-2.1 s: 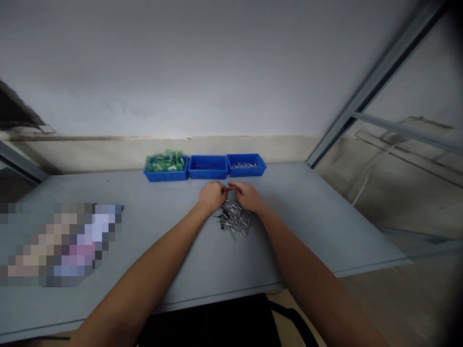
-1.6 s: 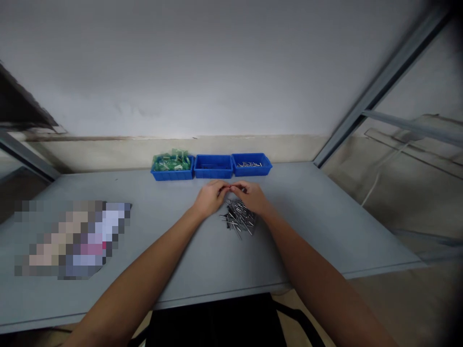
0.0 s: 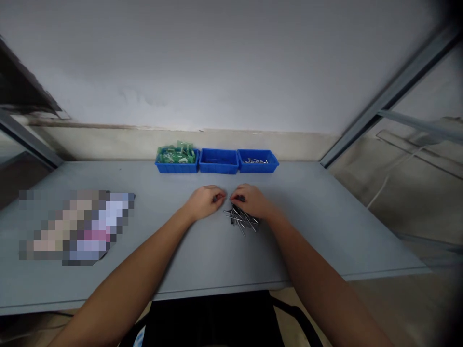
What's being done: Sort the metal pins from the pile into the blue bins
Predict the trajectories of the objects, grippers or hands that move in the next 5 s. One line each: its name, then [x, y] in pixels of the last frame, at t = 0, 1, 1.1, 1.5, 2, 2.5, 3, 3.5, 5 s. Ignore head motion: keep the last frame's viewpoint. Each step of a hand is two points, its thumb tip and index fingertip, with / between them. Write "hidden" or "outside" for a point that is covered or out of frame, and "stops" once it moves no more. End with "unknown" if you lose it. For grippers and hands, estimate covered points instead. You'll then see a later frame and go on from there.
left hand: [222, 199]/[224, 200] [230, 199]/[230, 199] [229, 196]/[230, 197] [223, 189]/[224, 188] [211, 159]/[209, 161] [220, 168]/[220, 165] [224, 198]/[223, 201] [224, 198]/[223, 201] [221, 159]/[219, 159]
right hand: [232, 199]/[230, 201] [233, 186]/[229, 186] [232, 187]/[229, 186] [236, 184]/[234, 183] [241, 183]/[239, 183] [242, 184]/[239, 184] [233, 204]/[229, 205] [233, 196]/[230, 199] [239, 188]/[238, 190]

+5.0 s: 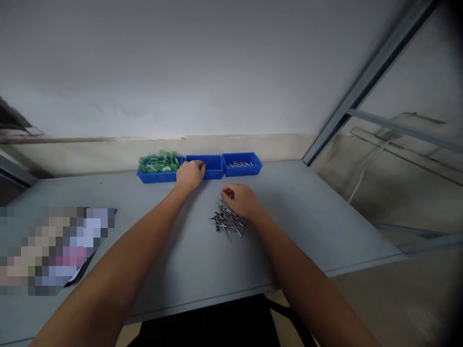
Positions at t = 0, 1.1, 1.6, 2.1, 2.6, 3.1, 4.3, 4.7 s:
small dark metal pin: hidden [213, 218] [213, 205] [213, 201] [215, 197] [212, 197] hidden hidden
left hand: [205, 165]/[204, 165] [205, 204]/[205, 208] [205, 204]/[208, 205] [208, 206]/[211, 205] [212, 203]/[214, 198] [212, 201]/[213, 198] [27, 261]/[23, 244] unknown
right hand: [223, 194]/[223, 196] [218, 216]/[215, 221] [217, 206]/[215, 209] [218, 202]/[214, 204] [217, 195]/[218, 194] [214, 196]/[216, 195] [217, 197]/[216, 198] [217, 198]/[216, 198]

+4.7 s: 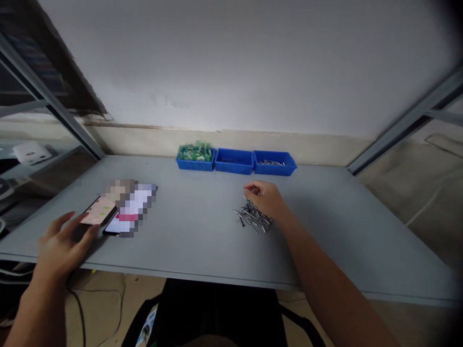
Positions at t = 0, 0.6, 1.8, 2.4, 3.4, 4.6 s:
right hand: [246, 191]/[244, 191] [248, 192]/[244, 190] [249, 210]/[244, 211] [246, 224]/[239, 228] [241, 197]/[242, 194] [249, 193]/[248, 194]

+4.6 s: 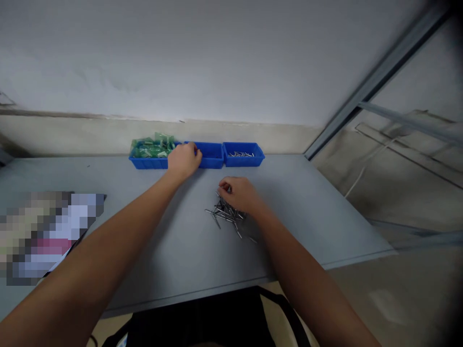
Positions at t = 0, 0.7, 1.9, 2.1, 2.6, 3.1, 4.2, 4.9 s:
small dark metal pin: hidden hidden hidden [214, 200] [212, 194] [206, 191] hidden hidden
left hand: [199, 151]/[196, 153] [203, 189]/[204, 188] [205, 200]/[209, 198] [213, 206]/[213, 202] [209, 194]/[211, 198] [208, 191]/[204, 189] [204, 152]/[207, 150] [203, 194]/[208, 191]
right hand: [220, 189]/[220, 190] [222, 191]/[218, 193] [219, 198]/[225, 205] [216, 196]/[220, 204] [213, 198]/[206, 195] [209, 197]/[206, 192] [221, 193]/[217, 190] [221, 203]/[224, 207]

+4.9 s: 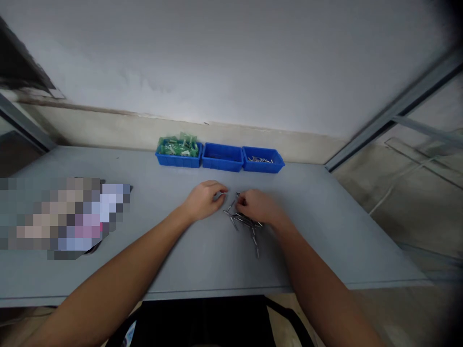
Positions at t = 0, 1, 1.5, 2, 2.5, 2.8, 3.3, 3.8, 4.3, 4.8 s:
left hand: [223, 196]/[228, 192] [226, 201]/[231, 198] [233, 202]/[231, 205] [223, 162]/[222, 161] [227, 162]/[225, 160] [227, 185]/[227, 183] [226, 196]/[229, 196] [226, 196]/[229, 195] [226, 196]/[229, 195] [229, 201]/[233, 198]
right hand: [239, 207]/[242, 211] [235, 200]/[238, 205] [237, 193]/[237, 199] [241, 192]/[239, 195] [242, 197]/[238, 198] [242, 204]/[236, 205] [244, 211]/[236, 214] [241, 214]/[236, 218] [244, 217]/[238, 219] [239, 205]/[239, 208]

